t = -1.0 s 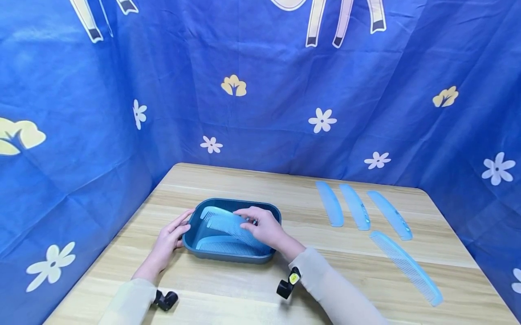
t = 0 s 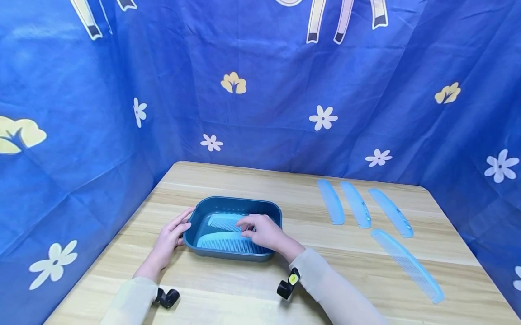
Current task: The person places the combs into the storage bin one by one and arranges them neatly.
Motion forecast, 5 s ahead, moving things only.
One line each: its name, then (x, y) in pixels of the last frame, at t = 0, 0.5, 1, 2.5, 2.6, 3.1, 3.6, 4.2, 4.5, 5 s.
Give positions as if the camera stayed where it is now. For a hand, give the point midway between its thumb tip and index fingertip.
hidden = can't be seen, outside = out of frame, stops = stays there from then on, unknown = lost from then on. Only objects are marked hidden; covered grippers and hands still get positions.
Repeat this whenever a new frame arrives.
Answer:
left hand: (176, 215) (176, 216) (176, 215) (176, 200) stops
right hand: (224, 231) (227, 226) (235, 221) (276, 193) (278, 193) (294, 191) (311, 189) (315, 189) stops

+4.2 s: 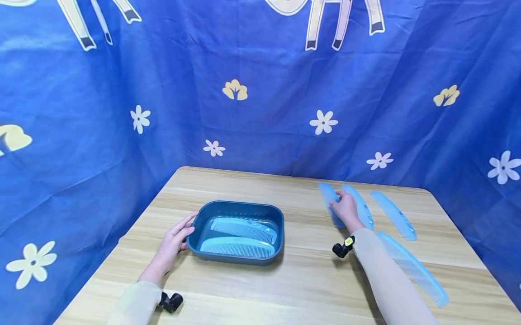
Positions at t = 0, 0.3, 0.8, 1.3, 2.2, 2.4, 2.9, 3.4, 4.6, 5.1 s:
translucent blue comb: (331, 202) (331, 203) (331, 201) (331, 204) (327, 199) (324, 199) (315, 198) (308, 199) (281, 195) (267, 196)
right hand: (320, 197) (321, 198) (321, 200) (322, 198) (319, 193) (317, 193) (307, 192) (300, 192) (273, 189) (260, 189)

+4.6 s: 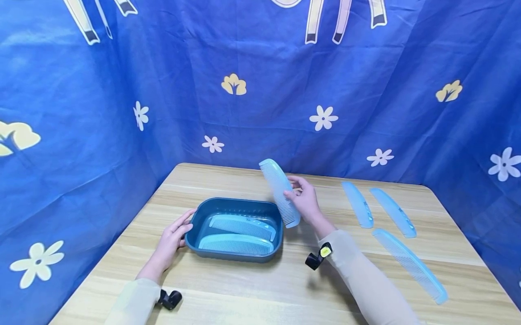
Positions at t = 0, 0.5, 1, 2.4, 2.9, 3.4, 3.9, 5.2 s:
translucent blue comb: (280, 191) (266, 192) (258, 198) (242, 225) stops
right hand: (272, 185) (259, 185) (248, 190) (235, 209) (248, 202) (255, 198) (267, 199) (301, 214)

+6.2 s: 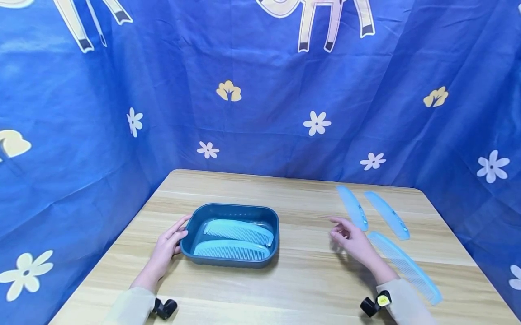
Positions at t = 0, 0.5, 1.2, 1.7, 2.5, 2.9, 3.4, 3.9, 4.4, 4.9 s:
large translucent blue comb: (406, 265) (406, 265) (406, 265) (406, 265) (401, 265) (401, 266) (402, 265) (402, 269) (398, 266) (383, 260)
right hand: (317, 227) (335, 232) (366, 240) (390, 246) (390, 260) (391, 261) (390, 260) (391, 259) (387, 255) (376, 249)

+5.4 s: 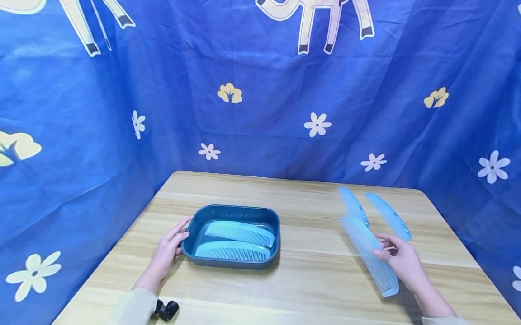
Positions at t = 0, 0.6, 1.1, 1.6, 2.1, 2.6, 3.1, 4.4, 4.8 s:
large translucent blue comb: (370, 254) (352, 245) (335, 240) (318, 236) (303, 233) (292, 226) (277, 215) (241, 231) (235, 238)
right hand: (363, 244) (344, 236) (327, 232) (310, 228) (296, 225) (284, 219) (270, 208) (232, 225) (226, 233)

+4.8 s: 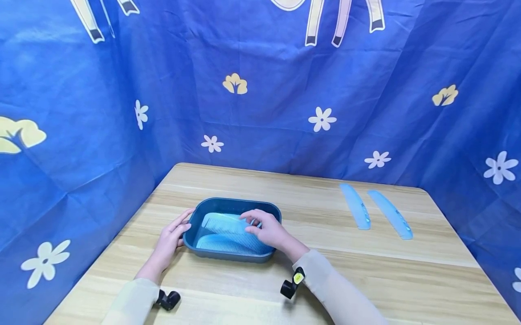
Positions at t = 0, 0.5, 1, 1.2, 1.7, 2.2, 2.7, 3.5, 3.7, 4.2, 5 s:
large translucent blue comb: (235, 229) (231, 239) (232, 243) stops
right hand: (227, 224) (226, 231) (227, 228) (229, 224) (239, 219) (251, 213) (262, 211) (281, 211) (285, 214) (301, 218) (328, 215)

